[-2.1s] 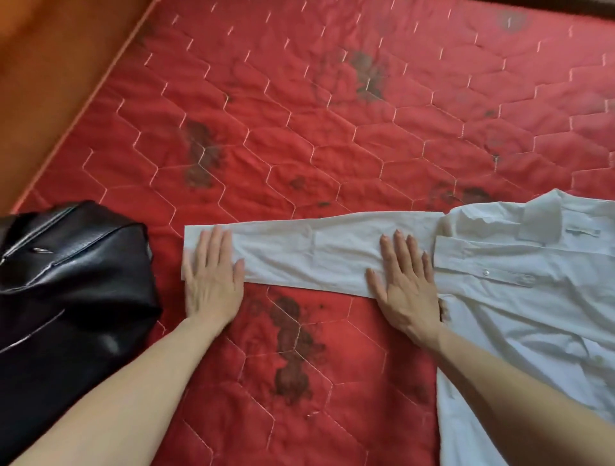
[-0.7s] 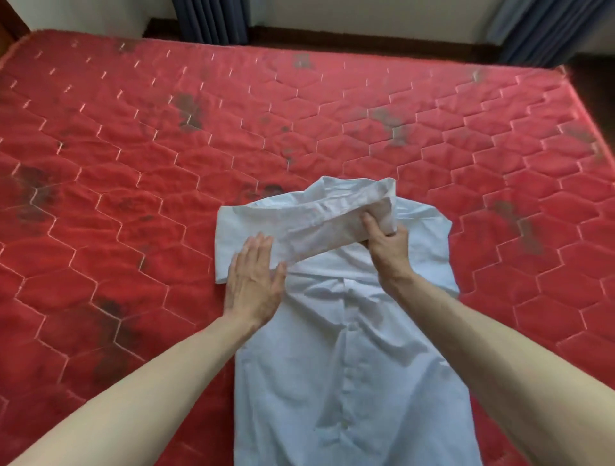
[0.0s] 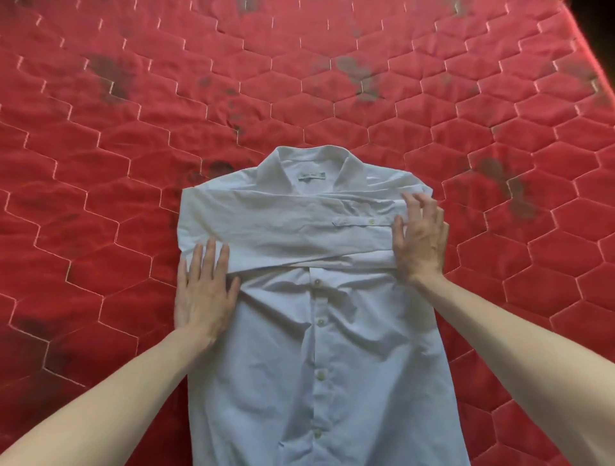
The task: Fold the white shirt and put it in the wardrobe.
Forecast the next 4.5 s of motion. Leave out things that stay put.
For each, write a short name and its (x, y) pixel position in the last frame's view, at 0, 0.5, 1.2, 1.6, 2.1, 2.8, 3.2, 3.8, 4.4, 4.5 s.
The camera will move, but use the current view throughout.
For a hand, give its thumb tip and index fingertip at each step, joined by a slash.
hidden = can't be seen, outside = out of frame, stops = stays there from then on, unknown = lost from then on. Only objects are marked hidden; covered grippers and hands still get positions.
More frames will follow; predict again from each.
white button-up shirt: (317, 298) (319, 336) (321, 352) (319, 354) stops
left hand: (235, 277)/(220, 246) (258, 426)/(264, 376) outside/(232, 465) outside outside outside outside outside outside outside
right hand: (399, 218)/(406, 196) (347, 354)/(344, 314) outside/(403, 461) outside outside outside outside outside outside outside

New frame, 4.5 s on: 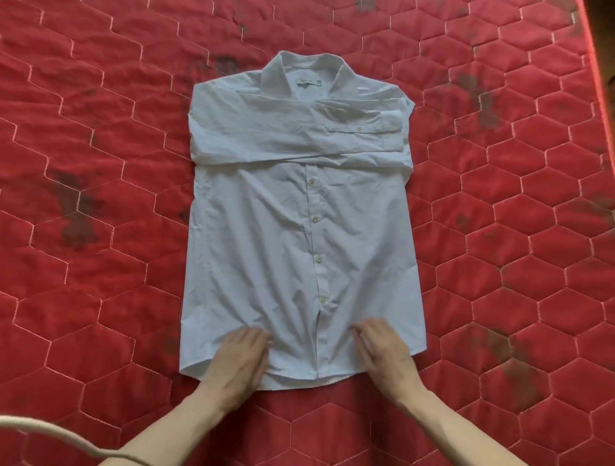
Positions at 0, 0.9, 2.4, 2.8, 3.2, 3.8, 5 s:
white button-up shirt: (303, 223) (305, 229) (304, 171) (305, 165) (305, 164) (306, 172) (304, 210)
left hand: (267, 352)/(269, 343) (197, 310)/(196, 313) (217, 174)/(215, 177) (208, 160)/(214, 155) (236, 160)/(225, 163) (260, 233)/(268, 205) (175, 265)/(218, 273)
right hand: (355, 331)/(353, 329) (429, 312)/(426, 298) (367, 174)/(369, 165) (364, 193)/(364, 178) (346, 174)/(362, 173) (360, 190)/(359, 166) (426, 286)/(407, 280)

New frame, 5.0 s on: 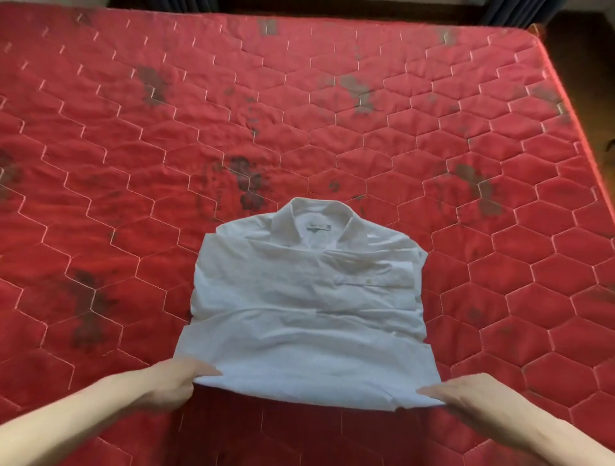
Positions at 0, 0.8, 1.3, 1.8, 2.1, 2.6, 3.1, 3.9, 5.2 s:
white button-up shirt: (309, 312) (306, 256) (306, 251) (310, 258) (309, 257) (312, 257) (311, 257) (256, 249) (249, 253)
left hand: (178, 377)/(221, 379) (206, 211)/(206, 227) (241, 213)/(237, 199) (269, 253)/(263, 224) (226, 245)/(209, 224) (258, 248)/(249, 223) (251, 281)/(237, 261) (225, 232)/(245, 251) (243, 252)/(248, 232)
right hand: (441, 406)/(420, 397) (416, 221)/(411, 224) (384, 215)/(385, 196) (364, 247)/(379, 226) (379, 247)/(399, 229) (392, 254)/(413, 236) (395, 275)/(405, 282) (259, 250)/(273, 228) (263, 230)/(280, 206)

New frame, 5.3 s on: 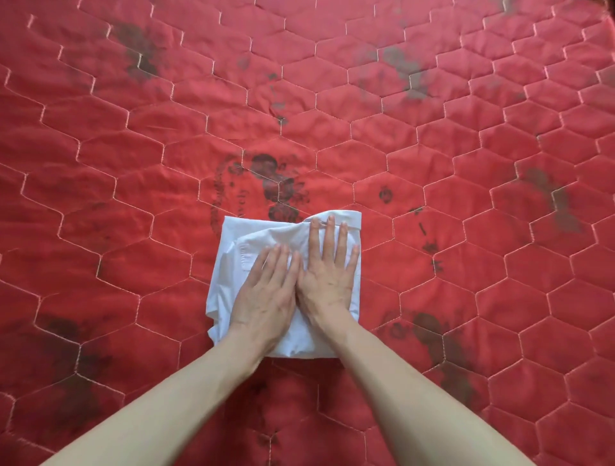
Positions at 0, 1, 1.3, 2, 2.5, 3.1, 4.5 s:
white button-up shirt: (286, 286) (286, 287) (286, 286) (291, 370) (291, 332) (291, 327) hidden
left hand: (282, 289)/(285, 261) (232, 349)/(254, 308) (235, 347)/(257, 314) (234, 414)/(231, 415) (234, 302)/(216, 330) (246, 316)/(207, 329) unknown
right hand: (303, 254)/(323, 223) (329, 366)/(318, 312) (335, 367)/(318, 315) (368, 396)/(366, 391) (365, 307)/(359, 322) (329, 297)/(343, 303) unknown

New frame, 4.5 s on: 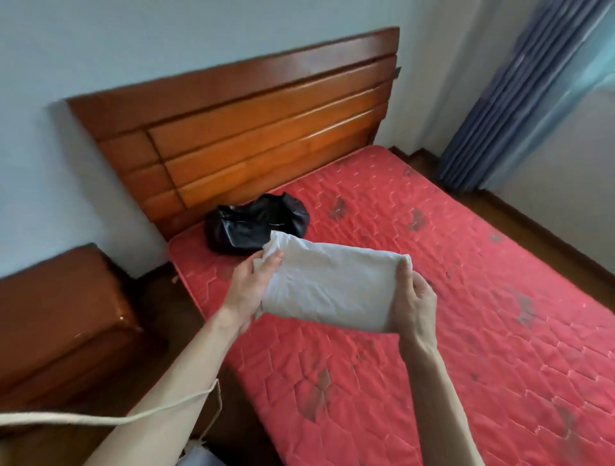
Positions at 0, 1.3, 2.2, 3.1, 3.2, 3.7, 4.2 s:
white button-up shirt: (333, 284) outside hidden outside outside outside outside
left hand: (281, 253)/(287, 258) outside unknown
right hand: (407, 258)/(383, 276) outside unknown

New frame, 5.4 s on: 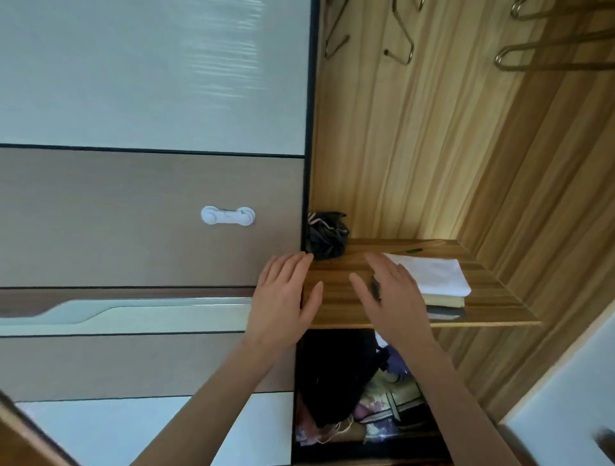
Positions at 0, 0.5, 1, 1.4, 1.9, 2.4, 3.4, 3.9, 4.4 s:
white and taupe sliding wardrobe door: (149, 221) (149, 221) (142, 215) (133, 218) (178, 223) (233, 229) (314, 231) (336, 233) (364, 234)
left hand: (318, 282)/(309, 257) (168, 275)/(154, 249) (115, 227)/(91, 188) (141, 229)/(111, 189) (207, 231)/(184, 192) (285, 237)/(280, 199) (401, 239)/(399, 201) (401, 240)/(403, 202) (439, 241)/(446, 203)
right hand: (356, 276)/(365, 256) (196, 266)/(214, 229) (126, 222)/(135, 176) (146, 218)/(152, 178) (212, 221)/(224, 181) (306, 223)/(324, 184) (421, 220)/(453, 186) (438, 226)/(468, 193) (478, 225)/(511, 194)

